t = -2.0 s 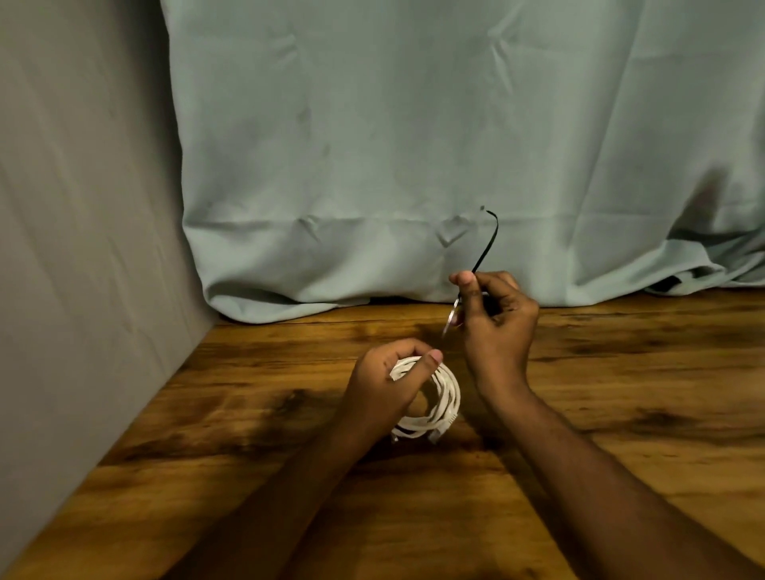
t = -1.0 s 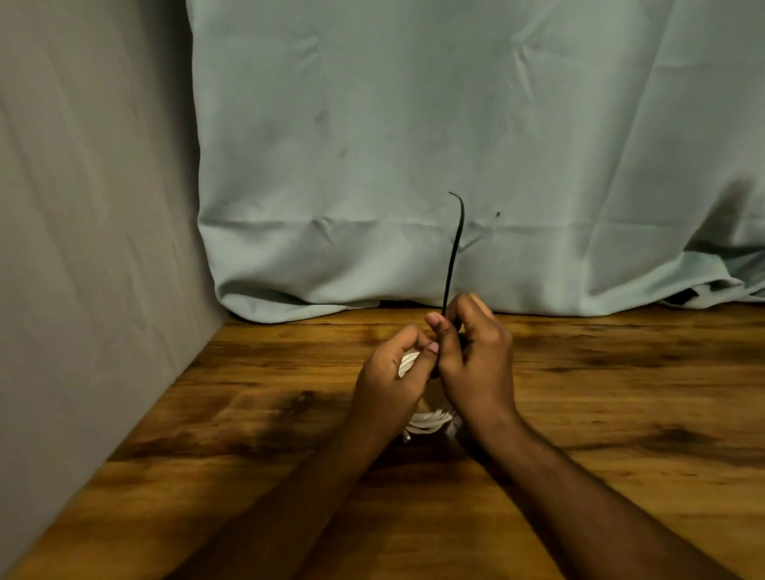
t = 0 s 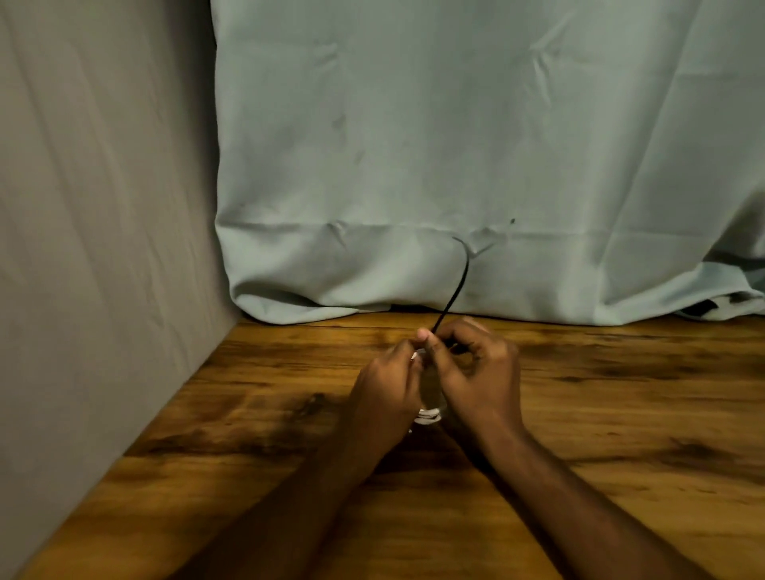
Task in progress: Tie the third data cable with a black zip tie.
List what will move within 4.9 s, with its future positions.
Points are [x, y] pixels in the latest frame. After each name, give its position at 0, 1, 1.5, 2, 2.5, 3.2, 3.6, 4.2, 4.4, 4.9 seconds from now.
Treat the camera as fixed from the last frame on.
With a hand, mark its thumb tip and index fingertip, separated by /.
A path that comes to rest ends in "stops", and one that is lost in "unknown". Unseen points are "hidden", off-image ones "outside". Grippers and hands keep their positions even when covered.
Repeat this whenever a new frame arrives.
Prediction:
coiled white data cable: [428, 390] [402, 371] [414, 376] [445, 394] [403, 382] [407, 373] [406, 375] [415, 375] [421, 377] [452, 400]
black zip tie: [452, 299] [397, 360] [419, 346] [459, 308] [412, 344] [402, 351] [406, 353] [418, 344] [425, 346] [457, 350]
left hand: [420, 354]/[426, 353] [395, 347]/[403, 337] [414, 348]/[421, 338] [446, 362]/[440, 344] [393, 343]/[409, 351] [402, 354]/[408, 340] [401, 352]/[411, 345] [411, 348]/[416, 337] [413, 348]/[420, 332] [453, 370]/[459, 342]
right hand: [424, 334]/[426, 346] [394, 391]/[413, 329] [432, 328]/[398, 363] [441, 325]/[445, 321] [401, 359]/[404, 353] [390, 385]/[397, 370] [397, 386]/[412, 386] [446, 316]/[412, 374] [446, 318]/[405, 377] [445, 340]/[446, 344]

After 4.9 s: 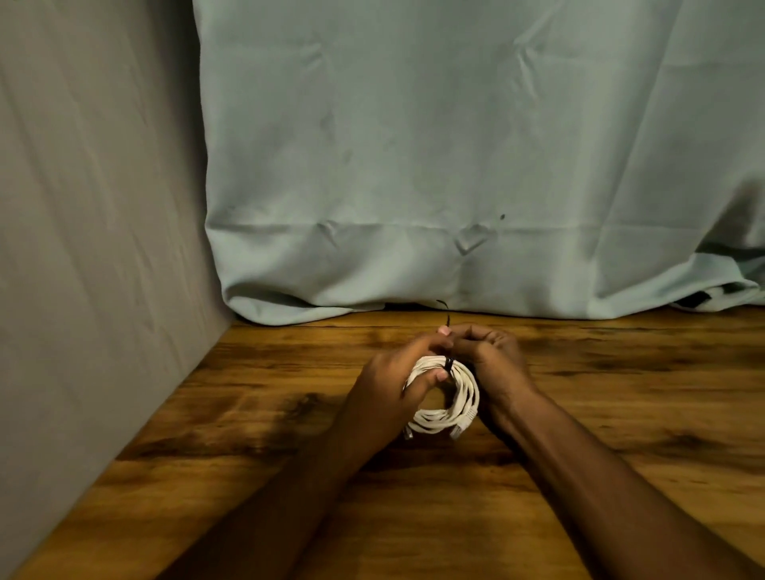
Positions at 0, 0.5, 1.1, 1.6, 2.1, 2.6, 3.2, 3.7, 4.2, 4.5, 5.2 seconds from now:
coiled white data cable: [442, 396] [430, 392] [411, 388] [408, 369] [406, 373] [419, 378] [437, 387] [421, 374] [417, 374] stops
black zip tie: [448, 347] [433, 335] [403, 344] [398, 342] [392, 346] [413, 345] [443, 363] [431, 344] [422, 340] [423, 339] [422, 364]
left hand: [443, 367]/[448, 338] [430, 357]/[437, 353] [400, 356]/[407, 351] [397, 348]/[401, 337] [397, 354]/[404, 337] [411, 351]/[419, 325] [437, 363]/[447, 341] [432, 354]/[425, 343] [423, 353]/[420, 337] [421, 350]/[421, 333] [419, 377]/[419, 353]
right hand: [436, 337]/[437, 341] [425, 332]/[427, 337] [393, 356]/[398, 349] [396, 358]/[405, 351] [404, 356]/[421, 340] [434, 324]/[410, 372] [433, 353]/[415, 364] [430, 342]/[426, 346] [431, 334]/[434, 328] [433, 334]/[430, 327] [435, 357]/[439, 363]

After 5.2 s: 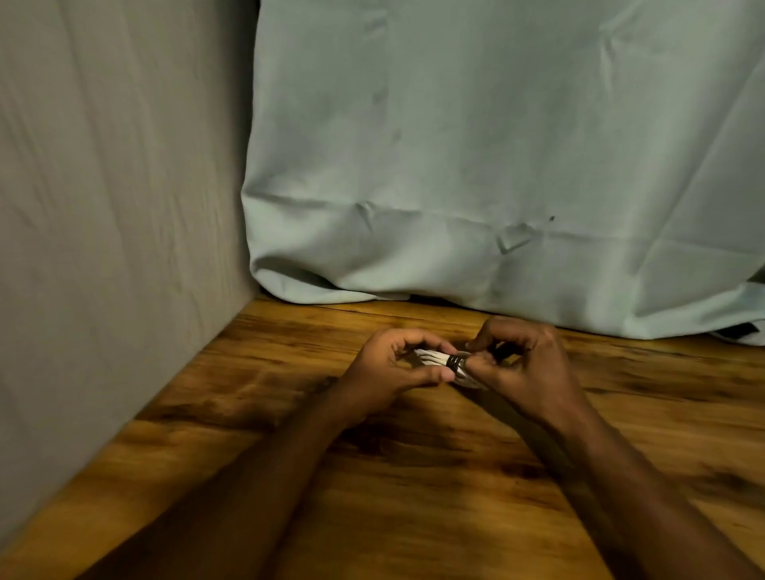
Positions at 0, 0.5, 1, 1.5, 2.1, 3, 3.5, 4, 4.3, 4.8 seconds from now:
coiled white data cable: [448, 366] [443, 369] [443, 367] [453, 377] [442, 366] [423, 361] [432, 355] [429, 351] [429, 348] [437, 360]
black zip tie: [455, 362] [449, 369] [447, 364] [452, 379] [447, 370] [437, 358] [450, 361] [444, 358] [443, 357] [448, 374]
left hand: [449, 375]/[451, 351] [442, 384]/[449, 356] [442, 379]/[446, 352] [449, 392]/[454, 362] [447, 381]/[446, 354] [441, 371]/[437, 338] [446, 378]/[444, 351] [445, 368]/[435, 349] [443, 369]/[434, 349] [450, 386]/[443, 362]
right hand: [469, 357]/[473, 364] [467, 379]/[480, 382] [463, 368]/[452, 366] [455, 385]/[455, 359] [457, 365]/[460, 370] [437, 360]/[433, 350] [459, 355]/[444, 348] [442, 391]/[437, 387] [463, 358]/[455, 342] [455, 367]/[448, 363]

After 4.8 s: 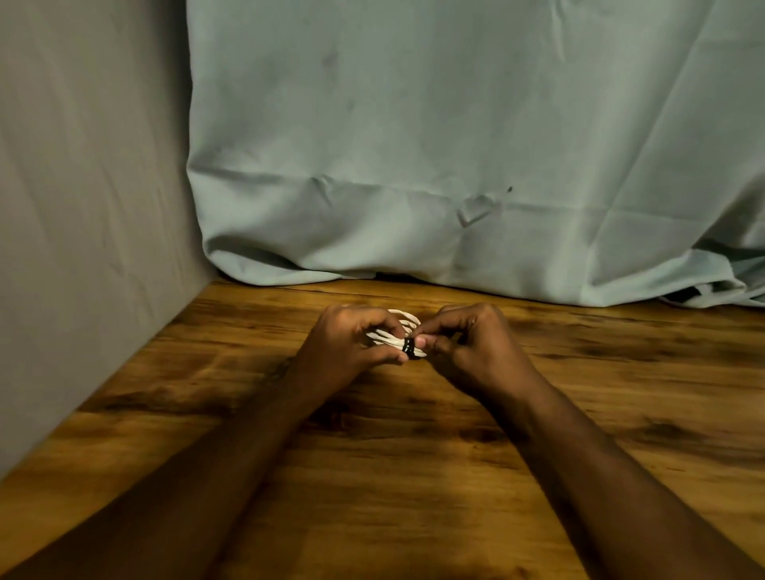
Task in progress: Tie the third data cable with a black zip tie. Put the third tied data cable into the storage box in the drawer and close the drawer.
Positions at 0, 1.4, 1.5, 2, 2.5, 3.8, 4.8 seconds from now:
black zip tie: [409, 347] [414, 325] [408, 323] hidden hidden [398, 295] hidden
left hand: [410, 358]/[403, 335] [413, 335]/[416, 315] [409, 332]/[415, 314] [401, 322]/[403, 312] [406, 331]/[410, 319] [372, 313]/[363, 300] outside
right hand: [416, 340]/[409, 336] [421, 322]/[418, 326] [421, 324]/[416, 325] [406, 316]/[410, 318] [411, 318]/[420, 334] [417, 323]/[413, 317] outside

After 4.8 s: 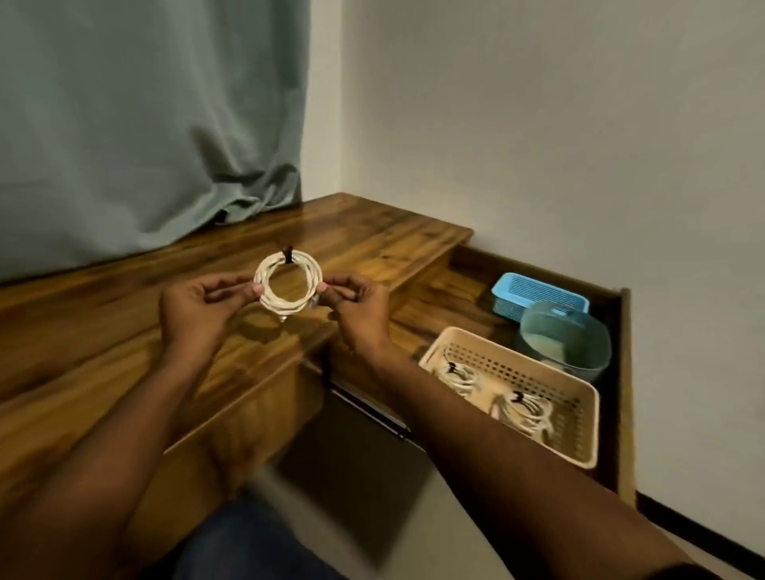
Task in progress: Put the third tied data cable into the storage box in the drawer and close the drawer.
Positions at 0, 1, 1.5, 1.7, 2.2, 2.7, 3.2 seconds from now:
coiled white data cable: [288, 283] [487, 384] [509, 380] [509, 380] [509, 380] [509, 380] hidden
black zip tie: [288, 255] [497, 368] [519, 365] [519, 365] [519, 365] hidden hidden
wooden drawer: [490, 359] [490, 359] [490, 359] [492, 371] [468, 362] [427, 329] [395, 313]
left hand: [264, 292]/[255, 274] [459, 389]/[456, 367] [573, 371]/[557, 333] [668, 459]/[629, 372] [586, 436]/[559, 353] [455, 371]/[431, 308] [367, 327]/[352, 283]
right hand: [322, 295]/[320, 288] [499, 403]/[500, 397] [616, 356]/[615, 347] [636, 402]/[615, 396] [586, 382]/[568, 382] [473, 333]/[461, 338] [395, 310]/[387, 305]

